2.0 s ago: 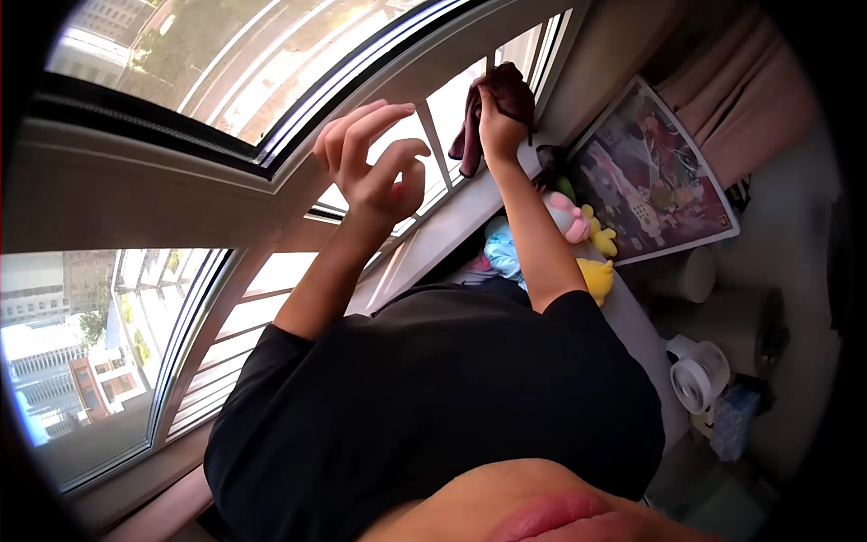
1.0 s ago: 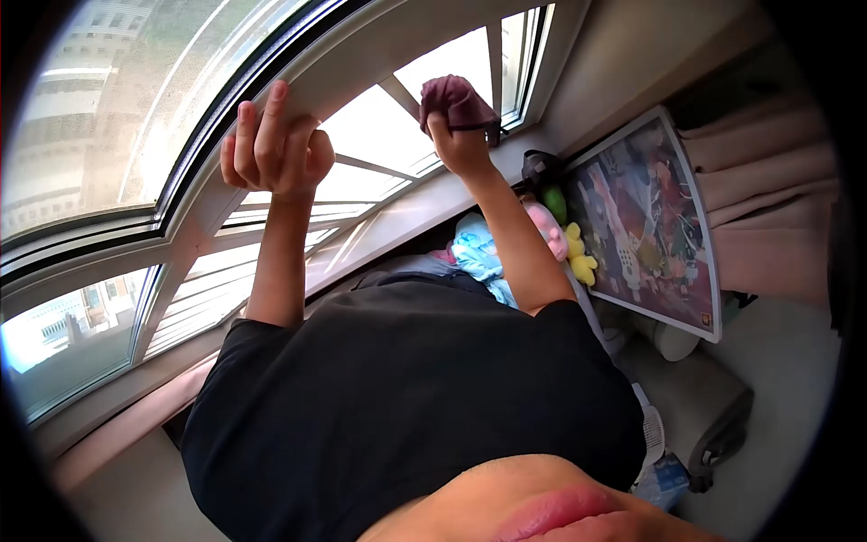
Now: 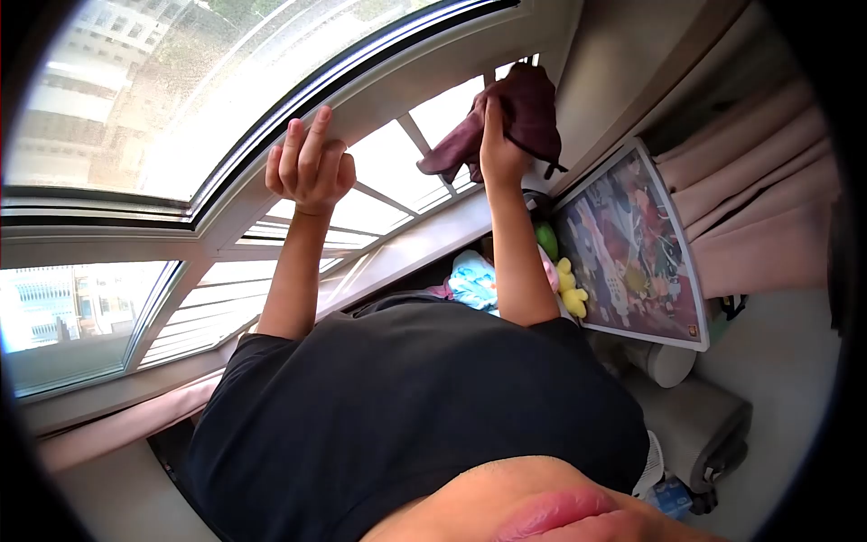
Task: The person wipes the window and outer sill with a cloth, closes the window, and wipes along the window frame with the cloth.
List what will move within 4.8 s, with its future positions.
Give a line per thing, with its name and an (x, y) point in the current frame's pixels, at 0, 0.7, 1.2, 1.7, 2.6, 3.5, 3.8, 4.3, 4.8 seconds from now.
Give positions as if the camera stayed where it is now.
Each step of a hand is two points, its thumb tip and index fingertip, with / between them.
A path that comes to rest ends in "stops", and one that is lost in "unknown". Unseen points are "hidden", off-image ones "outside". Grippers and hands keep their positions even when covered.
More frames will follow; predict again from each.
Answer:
purple cleaning cloth: (512, 117) (509, 180) (520, 106) (517, 99) (510, 184) (479, 216) (497, 203) (473, 212) (332, 287)
left hand: (332, 141)/(340, 151) (338, 139)/(342, 144) (346, 139)/(343, 142) (348, 136)/(344, 144) (337, 141)/(343, 148) (364, 311)/(363, 287) (367, 318)/(363, 288) (373, 315)/(363, 288) (311, 333)/(299, 320)
right hand: (489, 96)/(490, 97) (489, 166)/(495, 170) (469, 107)/(480, 88) (474, 111)/(488, 89) (480, 186)/(494, 193) (464, 214)/(483, 227) (480, 196)/(491, 210) (456, 210)/(464, 215) (322, 296)/(328, 288)

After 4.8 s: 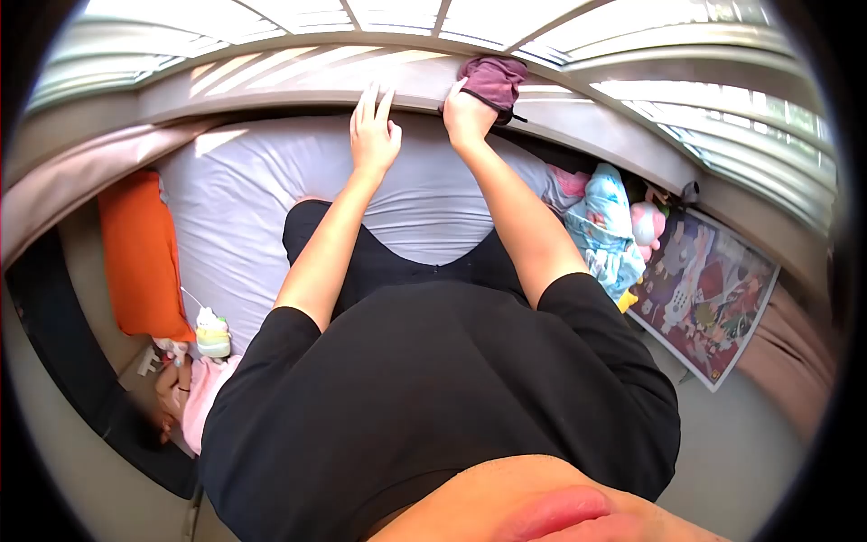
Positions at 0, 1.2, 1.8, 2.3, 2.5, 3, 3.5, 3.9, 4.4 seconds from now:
purple cleaning cloth: (492, 83) (135, 100) (145, 102) (144, 102) (141, 104) (52, 127) hidden hidden hidden
left hand: (391, 123)/(393, 88) (146, 129)/(131, 121) (151, 125)/(136, 119) (159, 128)/(142, 116) (146, 143)/(139, 125) unknown
right hand: (460, 80)/(474, 78) (135, 118)/(132, 109) (143, 121)/(144, 114) (143, 116)/(142, 112) (141, 119)/(140, 106) (51, 142)/(53, 124) unknown

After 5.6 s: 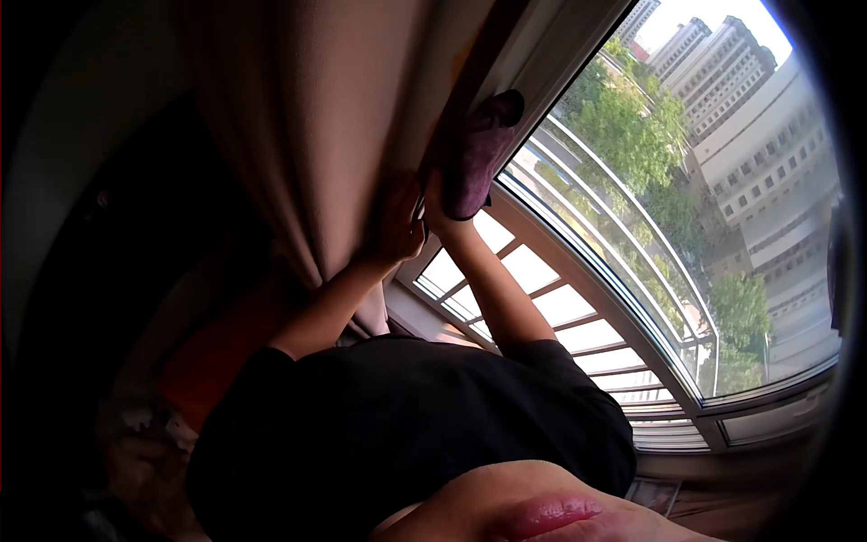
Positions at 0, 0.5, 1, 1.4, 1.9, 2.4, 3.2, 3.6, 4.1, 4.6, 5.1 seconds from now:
purple cleaning cloth: (474, 154) (493, 137) (481, 158) (500, 120) (474, 162) (439, 165) (454, 168) (531, 59) hidden (551, 64) hidden
left hand: (420, 215)/(415, 182) (421, 216)/(416, 184) (427, 217)/(414, 185) (422, 217)/(413, 183) (423, 214)/(413, 186) (434, 213)/(398, 173) (425, 202)/(404, 174) (426, 218)/(423, 202) (527, 76)/(550, 14) unknown
right hand: (429, 169)/(463, 123) (446, 156)/(477, 120) (440, 175)/(459, 150) (445, 136)/(487, 93) (431, 169)/(477, 136) (400, 175)/(407, 147) (409, 187)/(413, 155) (473, 63)/(505, 27) unknown

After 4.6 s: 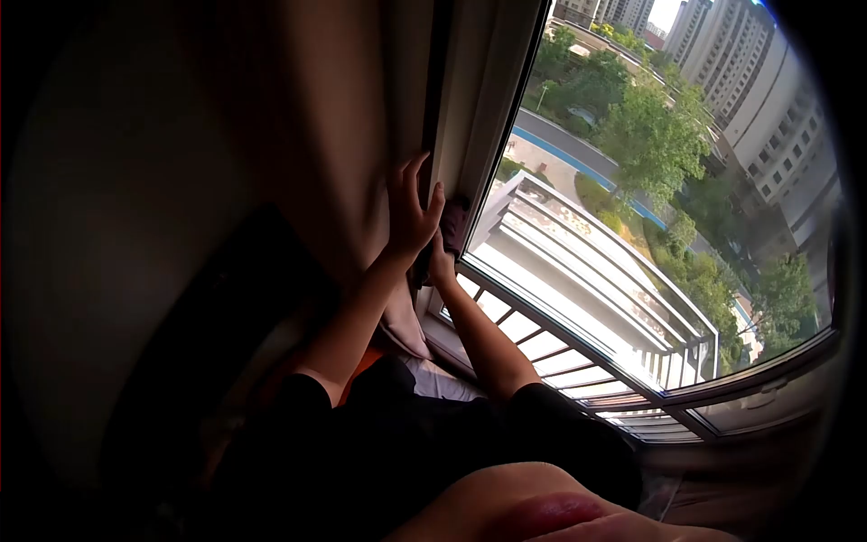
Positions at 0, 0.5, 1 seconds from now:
purple cleaning cloth: (452, 228) (507, 42) (450, 77)
left hand: (435, 186)/(424, 155) (447, 141)/(442, 103) (445, 158)/(447, 121)
right hand: (430, 231)/(433, 222) (484, 63)/(491, 48) (432, 79)/(447, 52)

